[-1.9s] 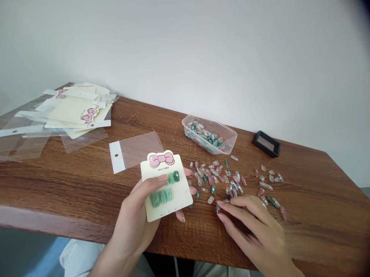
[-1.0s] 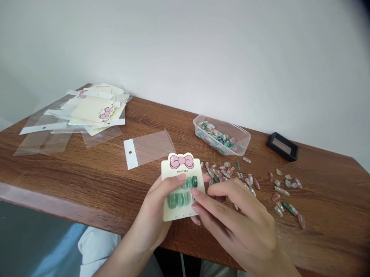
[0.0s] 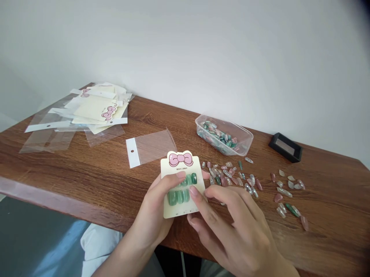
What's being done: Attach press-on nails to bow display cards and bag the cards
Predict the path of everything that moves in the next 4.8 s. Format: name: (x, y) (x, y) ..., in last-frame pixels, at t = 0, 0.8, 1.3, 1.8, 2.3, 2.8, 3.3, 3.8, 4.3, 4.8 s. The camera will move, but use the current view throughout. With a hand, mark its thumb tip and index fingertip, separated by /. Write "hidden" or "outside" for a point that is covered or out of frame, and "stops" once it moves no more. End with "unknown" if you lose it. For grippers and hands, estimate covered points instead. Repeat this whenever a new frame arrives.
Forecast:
cream display card with pink bow: (183, 185) (176, 178) (177, 181) (177, 181) (179, 181) (182, 184) (182, 185) (181, 184) (181, 183) (199, 206)
pale green press-on nail with gem: (191, 195) (188, 191) (187, 187) (186, 187) (187, 188) (191, 191) (191, 192) (188, 192) (189, 192) (204, 219)
pale green press-on nail: hidden hidden hidden hidden (214, 192) (200, 193) (197, 192) (193, 192) (194, 192) (210, 221)
left hand: (186, 170)/(202, 170) (193, 177)/(193, 165) (181, 168)/(188, 160) (180, 167)/(193, 164) (182, 167)/(192, 163) (186, 171)/(200, 169) (187, 171)/(200, 170) (185, 170)/(199, 169) (182, 168)/(199, 170) (200, 175)/(213, 178)
right hand: (199, 213)/(193, 191) (208, 200)/(207, 197) (209, 200)/(202, 193) (208, 201)/(203, 200) (219, 194)/(217, 191) (205, 193)/(203, 191) (201, 194)/(198, 191) (199, 205)/(195, 192) (207, 211)/(197, 194) (203, 175)/(199, 175)

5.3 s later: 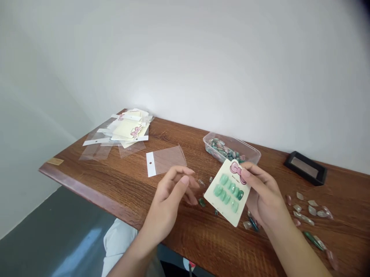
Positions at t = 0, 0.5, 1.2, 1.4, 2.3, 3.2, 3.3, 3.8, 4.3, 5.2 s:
cream display card with pink bow: (229, 192) (230, 188) (221, 188) (221, 190) (213, 189) (217, 188) (216, 189) (230, 184) (244, 177) (242, 134)
pale green press-on nail with gem: (230, 204) (229, 199) (221, 199) (223, 200) (214, 199) (219, 197) (217, 198) (230, 194) (243, 187) (233, 143)
pale green press-on nail: (235, 207) (234, 203) (226, 203) (227, 202) (219, 200) (222, 199) (222, 201) (235, 197) (247, 191) (236, 146)
clear plastic bag with white header: (166, 161) (170, 158) (184, 141) (188, 143) (202, 170) (208, 165) (208, 165) (208, 154) (205, 155) (209, 171)
left hand: (186, 174)/(192, 175) (182, 151)/(179, 142) (175, 126)/(173, 123) (179, 125)/(179, 122) (202, 142)/(204, 148) (210, 147)/(211, 152) (210, 147)/(210, 154) (212, 149)/(200, 154) (210, 148)/(205, 144) (215, 157)/(211, 147)
right hand: (241, 171)/(240, 180) (244, 170)/(241, 176) (235, 169)/(229, 176) (232, 171)/(227, 177) (223, 175)/(217, 182) (230, 172)/(222, 180) (229, 173)/(220, 181) (250, 168)/(240, 173) (268, 162)/(258, 164) (272, 131)/(268, 133)

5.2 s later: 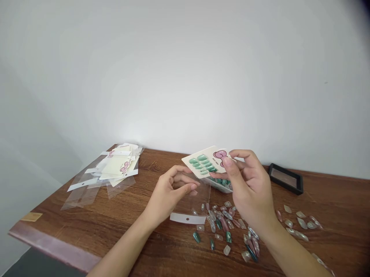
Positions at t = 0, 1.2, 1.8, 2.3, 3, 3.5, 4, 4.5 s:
clear plastic bag with white header: (191, 199) (190, 186) (191, 188) (190, 194) (192, 194) (191, 197) (193, 196) (192, 191)
left hand: (195, 183)/(191, 174) (197, 185)/(190, 179) (196, 183)/(190, 178) (197, 184)/(192, 176) (198, 188)/(192, 181) (199, 190)/(192, 184) (195, 185)/(199, 177) (196, 187)/(196, 178)
right hand: (224, 158)/(225, 159) (227, 164)/(226, 162) (216, 156)/(213, 156) (212, 158)/(209, 157) (213, 156)/(209, 157) (214, 153)/(209, 154) (216, 151)/(212, 153) (216, 151)/(212, 153)

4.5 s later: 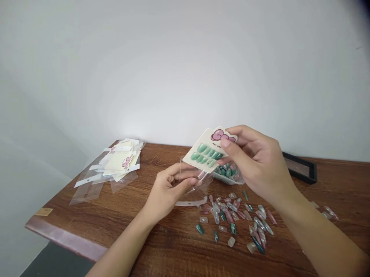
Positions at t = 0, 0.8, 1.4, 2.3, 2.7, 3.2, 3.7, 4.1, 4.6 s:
cream display card with pink bow: (209, 151) (212, 153) (213, 155) (211, 158) (209, 156) (204, 165) (201, 176) (198, 177) (196, 177)
pale green press-on nail with gem: (208, 162) (213, 164) (216, 166) (215, 167) (213, 166) (208, 175) hidden hidden hidden
pale green press-on nail: (212, 164) (217, 166) (221, 168) (220, 167) (217, 167) (213, 176) hidden hidden hidden
clear plastic bag with white header: (194, 184) (198, 186) (200, 189) (200, 191) (197, 191) (197, 190) (197, 189) (195, 188) (193, 186)
left hand: (198, 179)/(198, 170) (203, 184)/(203, 170) (205, 188)/(204, 171) (204, 189)/(205, 170) (203, 189)/(202, 169) (203, 189)/(202, 171) (202, 189)/(200, 169) (198, 183)/(197, 163) (195, 180)/(193, 161)
right hand: (219, 140)/(215, 142) (220, 142)/(216, 145) (219, 145)/(214, 147) (219, 150)/(213, 152) (216, 145)/(211, 148) (210, 153)/(204, 155) (207, 162)/(195, 160) (208, 164)/(192, 151) (204, 169)/(190, 163)

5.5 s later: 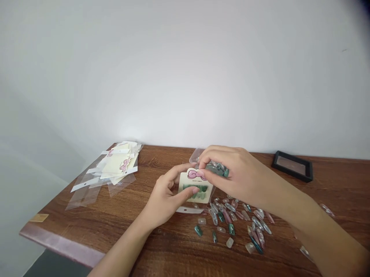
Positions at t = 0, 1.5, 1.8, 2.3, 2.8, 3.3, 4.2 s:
cream display card with pink bow: (195, 187) (197, 156) (197, 158) (197, 160) (198, 159) (198, 162) (192, 157)
clear plastic bag with white header: (193, 194) (190, 160) (191, 161) (193, 162) (193, 162) (194, 164) (187, 161)
left hand: (198, 188)/(196, 166) (180, 164)/(185, 163) (181, 165)/(187, 162) (182, 165)/(187, 161) (183, 166)/(187, 161) (183, 166)/(188, 162) (179, 164)/(182, 159)
right hand: (203, 169)/(203, 173) (213, 144)/(214, 150) (213, 145)/(214, 152) (211, 149)/(212, 155) (212, 148)/(211, 156) (210, 154)/(212, 162) (216, 149)/(220, 136)

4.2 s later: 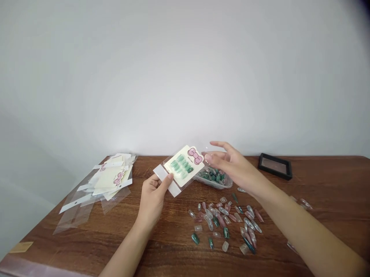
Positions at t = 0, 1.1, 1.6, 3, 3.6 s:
cream display card with pink bow: (184, 165) (208, 222) (208, 222) (215, 234) (210, 231)
pale green press-on nail with gem: (181, 172) (213, 234) (213, 233) (222, 246) (216, 244)
pale green press-on nail: (184, 175) (218, 235) (218, 233) (228, 246) (221, 245)
clear plastic bag with white header: (180, 170) (208, 228) (208, 230) (217, 245) (211, 240)
left hand: (173, 173)/(175, 168) (195, 196)/(197, 196) (194, 193)/(196, 188) (196, 203)/(201, 208) (200, 205)/(193, 210)
right hand: (204, 157)/(208, 144) (216, 201)/(211, 200) (217, 197)/(212, 193) (225, 201)/(218, 210) (227, 208)/(220, 218)

